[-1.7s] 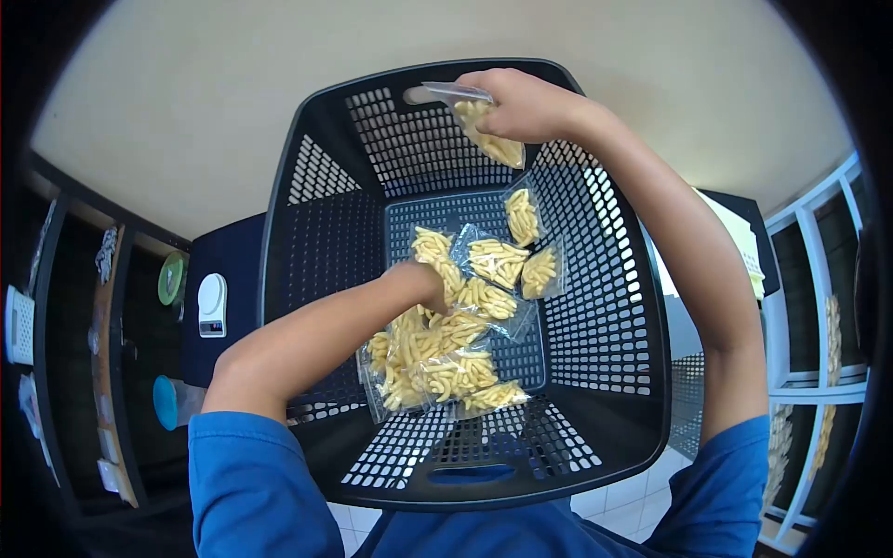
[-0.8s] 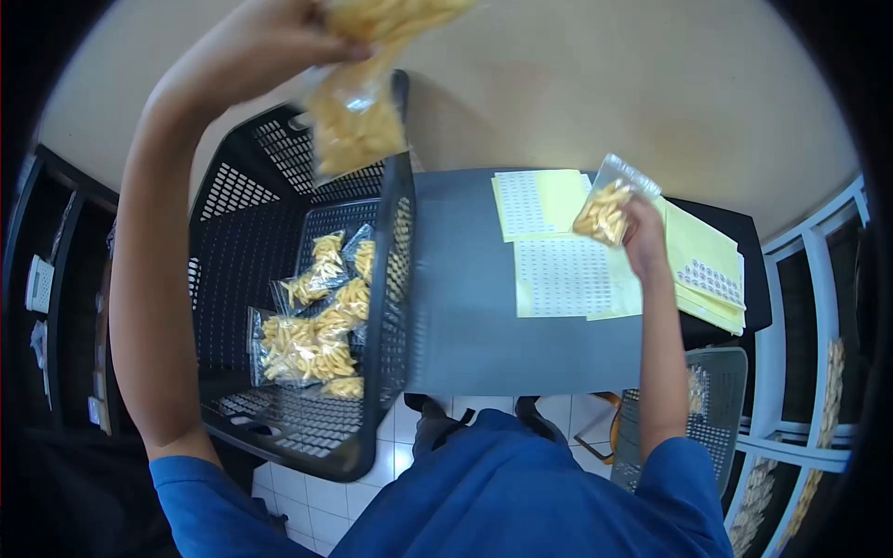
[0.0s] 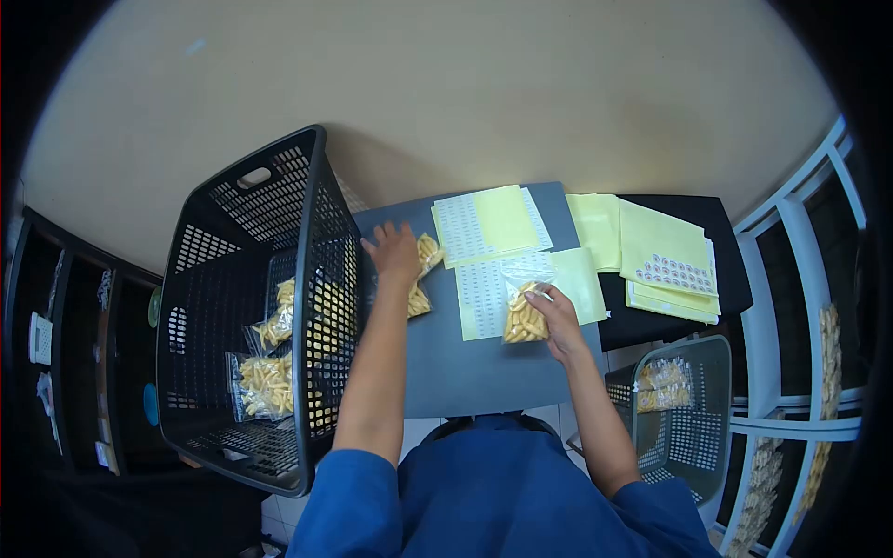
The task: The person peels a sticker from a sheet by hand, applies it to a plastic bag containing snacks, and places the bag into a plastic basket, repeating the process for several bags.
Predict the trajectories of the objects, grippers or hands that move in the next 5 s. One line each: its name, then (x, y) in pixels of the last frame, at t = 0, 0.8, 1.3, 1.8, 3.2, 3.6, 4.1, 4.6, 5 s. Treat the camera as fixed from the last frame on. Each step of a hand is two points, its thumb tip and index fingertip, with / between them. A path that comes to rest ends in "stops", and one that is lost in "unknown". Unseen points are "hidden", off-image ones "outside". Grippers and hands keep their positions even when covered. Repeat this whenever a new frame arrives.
clear bag of yellow snack sticks: (526, 310) (506, 354) (522, 366) (510, 365) (462, 360) stops
sheet of small white labels: (497, 294) (497, 294) (497, 294) (497, 294) (497, 294) (515, 293) (520, 290) (531, 288) (533, 280)
left hand: (409, 253)/(401, 229) (487, 327)/(491, 326) (512, 347)/(514, 345) (500, 352)/(501, 348) (434, 338)/(426, 328) (477, 340)/(476, 325) (483, 331)/(477, 306) (489, 295)/(490, 288) (496, 300)/(499, 294)
right hand: (528, 296)/(527, 287) (518, 326)/(518, 323) (535, 346)/(533, 342) (511, 357)/(512, 352) (580, 320)/(583, 321) (542, 267)/(554, 254) (540, 275)/(550, 245) (567, 261)/(581, 236) (506, 299)/(508, 294)

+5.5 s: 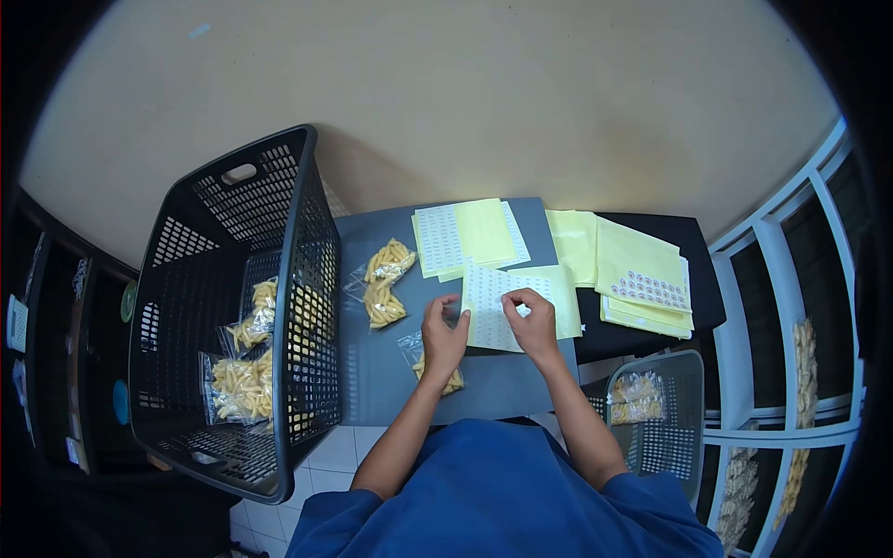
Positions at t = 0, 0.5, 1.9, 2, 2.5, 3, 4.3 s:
clear bag of yellow snack sticks: (434, 367) (434, 367) (472, 362) (475, 360) (482, 360) (481, 357) (473, 358)
small white label sticker: (504, 299) (495, 319) hidden hidden (470, 333) stops
left hand: (465, 310)/(458, 300) (492, 324)/(494, 316) (459, 346)/(454, 334) (455, 341)/(454, 332) (463, 337)/(467, 329) stops
right hand: (506, 301)/(507, 299) (505, 327)/(505, 318) (481, 344)/(476, 341) (486, 340)/(481, 337) (472, 336)/(474, 331) stops

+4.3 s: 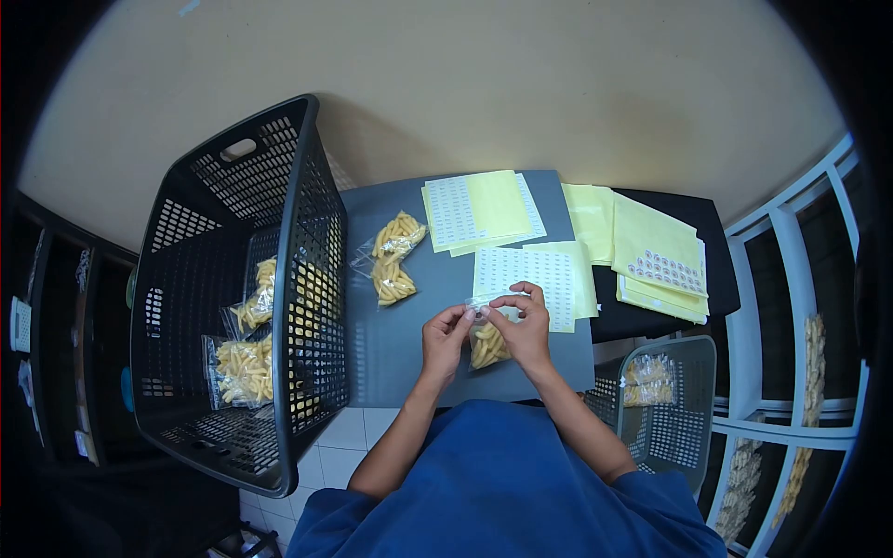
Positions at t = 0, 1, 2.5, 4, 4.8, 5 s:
left hand: (470, 311)/(476, 308) (468, 316)/(471, 317) (618, 268)/(616, 255) (622, 264)/(617, 263) (645, 259)/(643, 256) (643, 264)/(641, 267)
right hand: (483, 314)/(494, 306) (489, 315)/(488, 315) (629, 270)/(632, 271) (632, 270)/(634, 273) (658, 261)/(659, 260) (652, 267)/(657, 258)

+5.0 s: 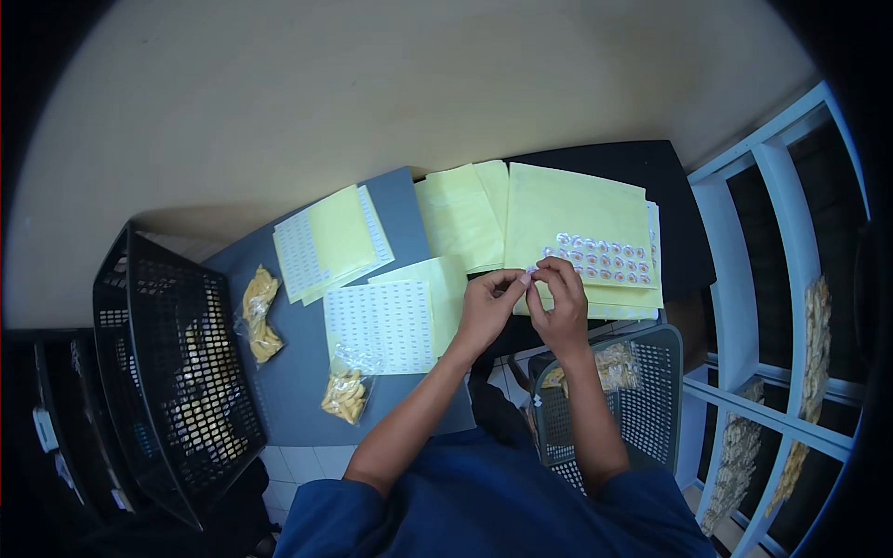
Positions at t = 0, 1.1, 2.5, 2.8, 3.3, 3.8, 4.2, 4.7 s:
clear bag of yellow snack sticks: (347, 388) (340, 390) (321, 387) (323, 389) (326, 385) (324, 386) (332, 388) (350, 389)
round pink and white sticker: (530, 273) (374, 398) (318, 387) (316, 390) (322, 384) (322, 386) (331, 388) (346, 391)
left hand: (524, 278)/(527, 279) (342, 400)/(325, 376) (299, 378)/(316, 365) (315, 389)/(321, 366) (320, 384)/(322, 361) (319, 384)/(320, 360) (324, 390)/(322, 368) (329, 383)/(337, 362)
right hand: (531, 286)/(538, 272) (370, 399)/(381, 397) (315, 389)/(328, 384) (317, 389)/(330, 384) (322, 388)/(322, 377) (325, 398)/(324, 384) (334, 383)/(343, 378) (350, 388)/(360, 383)

